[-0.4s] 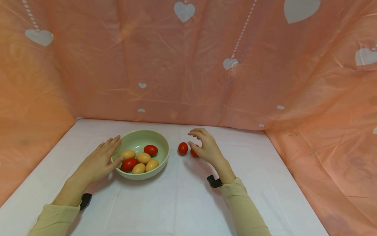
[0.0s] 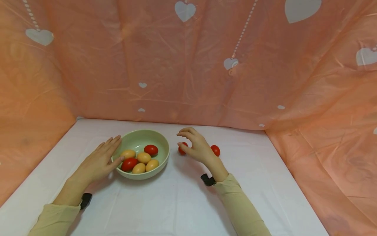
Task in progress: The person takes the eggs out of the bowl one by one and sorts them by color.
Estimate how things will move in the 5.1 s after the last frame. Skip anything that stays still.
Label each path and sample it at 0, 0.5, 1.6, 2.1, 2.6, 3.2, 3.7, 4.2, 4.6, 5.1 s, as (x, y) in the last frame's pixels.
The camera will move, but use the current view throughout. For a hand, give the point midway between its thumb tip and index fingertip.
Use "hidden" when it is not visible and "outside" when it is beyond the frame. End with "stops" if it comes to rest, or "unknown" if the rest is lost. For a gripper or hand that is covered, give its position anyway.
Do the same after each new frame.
red egg: (151, 150) (151, 150) (149, 150) (150, 150) (149, 147) (150, 143) (159, 140) (177, 139) (191, 138) (209, 136)
right hand: (176, 140) (158, 143) (145, 151) (145, 152) (144, 149) (145, 146) (155, 142) (173, 140) (187, 139) (205, 136)

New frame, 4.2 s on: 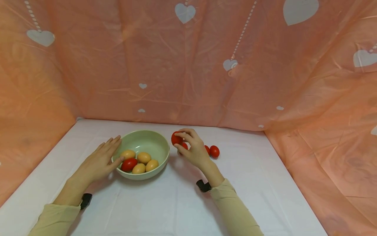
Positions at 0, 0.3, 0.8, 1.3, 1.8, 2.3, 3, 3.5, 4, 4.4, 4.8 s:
red egg: (177, 139) (190, 138) (208, 137) (223, 139) (227, 146) (225, 151) stops
right hand: (173, 140) (186, 139) (204, 136) (219, 137) (223, 143) (221, 148) (221, 147) (222, 146) (216, 137) (195, 138) (177, 138)

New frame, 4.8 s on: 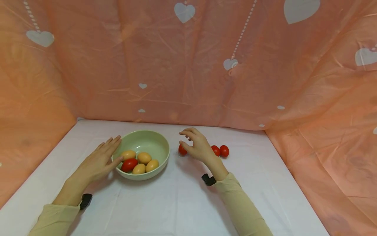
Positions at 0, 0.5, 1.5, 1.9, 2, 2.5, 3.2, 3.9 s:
red egg: (130, 165) (130, 165) (130, 165) (128, 165) (128, 165) (129, 164) (139, 155) hidden
right hand: (178, 138) (152, 146) (129, 162) (127, 165) (126, 166) (127, 164) (136, 155) unknown

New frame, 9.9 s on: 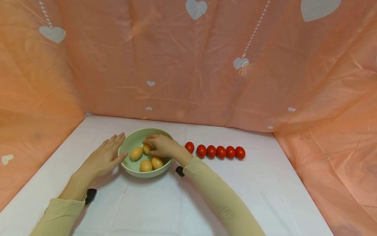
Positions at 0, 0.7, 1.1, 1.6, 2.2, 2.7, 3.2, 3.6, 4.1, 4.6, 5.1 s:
yellow egg: (147, 149) (148, 149) (148, 147) (151, 144) (169, 141) (188, 151) (189, 170) (188, 177) stops
right hand: (144, 148) (144, 149) (144, 147) (148, 144) (166, 142) (185, 153) (187, 171) (185, 177) (184, 180) (183, 180) (182, 168)

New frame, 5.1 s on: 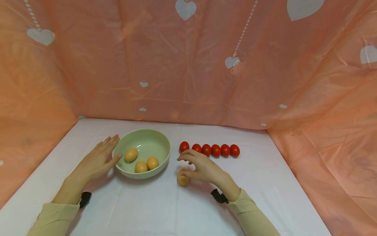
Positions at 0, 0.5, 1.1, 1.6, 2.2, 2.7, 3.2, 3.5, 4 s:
yellow egg: (131, 155) (131, 155) (131, 155) (131, 155) (131, 156) (134, 156) (140, 149) (147, 145) (163, 139)
right hand: (177, 168) (161, 152) (138, 156) (132, 154) (128, 156) (130, 156) (137, 150) (144, 145) (161, 140)

